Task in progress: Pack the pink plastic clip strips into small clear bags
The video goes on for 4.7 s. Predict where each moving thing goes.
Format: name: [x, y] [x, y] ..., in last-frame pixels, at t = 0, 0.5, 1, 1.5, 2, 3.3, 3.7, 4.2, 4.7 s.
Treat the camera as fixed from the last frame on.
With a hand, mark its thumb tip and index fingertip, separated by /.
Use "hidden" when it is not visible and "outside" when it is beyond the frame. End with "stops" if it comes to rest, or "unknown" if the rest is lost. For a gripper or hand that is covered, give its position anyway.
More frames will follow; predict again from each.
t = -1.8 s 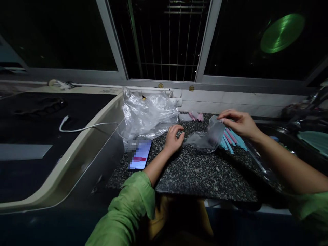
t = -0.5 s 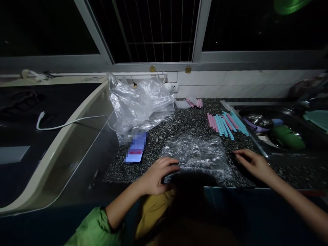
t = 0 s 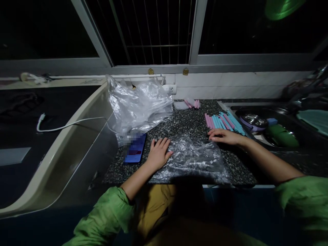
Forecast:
small clear plastic bag: [192, 160] [188, 160] [192, 159] [194, 160] [192, 159] [195, 154] [197, 157] [195, 159] [197, 161]
left hand: [171, 150]/[170, 140] [169, 148]/[169, 138] [172, 151]/[172, 140] [175, 157]/[174, 145] [172, 148]/[170, 138] [210, 187]/[212, 178] [198, 187]/[202, 183] [180, 203]/[189, 194] [184, 170]/[186, 171]
right hand: [211, 140]/[210, 141] [211, 140]/[207, 145] [221, 149]/[225, 152] [222, 150]/[224, 154] [211, 147]/[218, 150] [227, 153]/[234, 160] [232, 155]/[228, 153] [214, 158]/[205, 156] [214, 158]/[205, 157]

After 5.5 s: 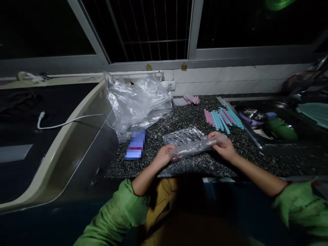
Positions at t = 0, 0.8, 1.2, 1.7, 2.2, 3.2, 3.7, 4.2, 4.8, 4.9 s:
small clear plastic bag: [190, 144] [186, 142] [185, 145] [185, 142] [183, 147] [176, 152] [178, 153] [179, 155] [181, 153] [181, 151]
left hand: [181, 153]/[176, 152] [173, 154]/[168, 141] [182, 144]/[181, 134] [183, 167]/[187, 155] [179, 179]/[182, 164] [166, 153]/[167, 148] [165, 179]/[170, 163] [163, 166]/[169, 167] [170, 161]/[172, 155] [169, 158]/[173, 157]
right hand: [209, 142]/[206, 142] [200, 128]/[200, 123] [188, 135]/[187, 131] [200, 143]/[200, 142] [204, 144]/[202, 142] [187, 142]/[184, 141] [196, 148]/[190, 148] [197, 154]/[190, 151] [194, 152]/[194, 155] [194, 152]/[195, 155]

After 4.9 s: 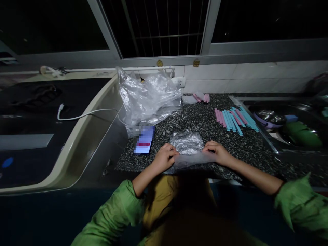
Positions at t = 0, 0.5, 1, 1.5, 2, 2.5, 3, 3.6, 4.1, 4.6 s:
small clear plastic bag: [190, 150] [188, 142] [189, 142] [184, 145] [185, 150] [184, 156] [184, 154] [187, 153] [185, 144] [187, 144]
left hand: [177, 156]/[180, 155] [176, 148]/[175, 152] [179, 147]/[181, 142] [180, 158]/[179, 148] [186, 174]/[185, 158] [183, 173]/[182, 175] [167, 143]/[163, 134] [178, 159]/[182, 152] [175, 147]/[175, 147] [185, 149]/[183, 146]
right hand: [203, 151]/[203, 155] [201, 143]/[209, 152] [200, 138]/[199, 136] [195, 139]/[196, 139] [191, 144]/[192, 144] [195, 153]/[193, 153] [195, 154]/[193, 155] [197, 150]/[194, 152] [194, 145]/[201, 153] [196, 145]/[199, 147]

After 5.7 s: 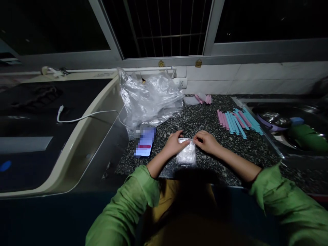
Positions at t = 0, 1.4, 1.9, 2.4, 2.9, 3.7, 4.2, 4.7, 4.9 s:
small clear plastic bag: [187, 152] [190, 141] [183, 135] [183, 135] [182, 135] [182, 138] [182, 140] [182, 143] [182, 144]
pink plastic clip strip: [219, 117] [219, 117] [219, 117] [219, 117] [213, 118] [202, 120] [190, 126] [185, 132] [185, 132]
left hand: [188, 142]/[184, 134] [191, 136]/[188, 139] [183, 130]/[182, 133] [183, 129]/[182, 132] [183, 129]/[181, 132] [184, 131]/[183, 133] [184, 133]/[183, 134] [185, 136]/[184, 136] [184, 136]/[184, 135]
right hand: [193, 140]/[194, 142] [195, 131]/[197, 134] [201, 127]/[202, 129] [216, 121]/[219, 119] [212, 123]/[216, 120] [207, 124]/[210, 125] [196, 131]/[198, 130] [193, 135]/[194, 134] [194, 136]/[194, 134]

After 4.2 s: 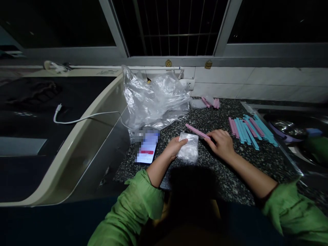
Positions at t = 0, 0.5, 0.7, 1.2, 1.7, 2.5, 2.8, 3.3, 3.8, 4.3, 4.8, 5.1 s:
pink plastic clip strip: [198, 132] [192, 138] stops
left hand: [191, 140]/[189, 140] [192, 143]/[191, 143] [191, 143]/[191, 143] [192, 137]/[189, 144] [196, 141]/[193, 145] [186, 133]/[187, 142] [188, 134]/[188, 143] stops
right hand: [205, 138]/[206, 137] [201, 143]/[202, 141] [201, 143]/[201, 141] [201, 144]/[201, 142] [198, 145]/[198, 142] [201, 145]/[198, 142] stops

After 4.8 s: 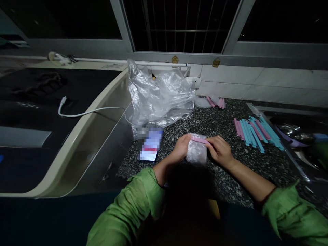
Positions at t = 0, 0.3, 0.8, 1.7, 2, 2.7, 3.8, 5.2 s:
small clear plastic bag: [197, 150] [197, 150] [196, 150] [174, 146] [177, 148] stops
pink plastic clip strip: [199, 140] [199, 139] [199, 138] [178, 135] [182, 136] [187, 135] [196, 138] [207, 142]
left hand: [194, 133]/[193, 140] [194, 132]/[193, 140] [194, 131]/[192, 140] [167, 132]/[170, 138] [169, 132]/[173, 138] [171, 132]/[174, 140] [172, 132]/[174, 140] [174, 130]/[175, 140]
right hand: [207, 144]/[203, 142] [206, 144]/[203, 142] [206, 143]/[202, 140] [184, 138]/[181, 136] [187, 138]/[184, 136] [193, 137]/[190, 135] [204, 138]/[203, 136] [214, 145]/[214, 143]

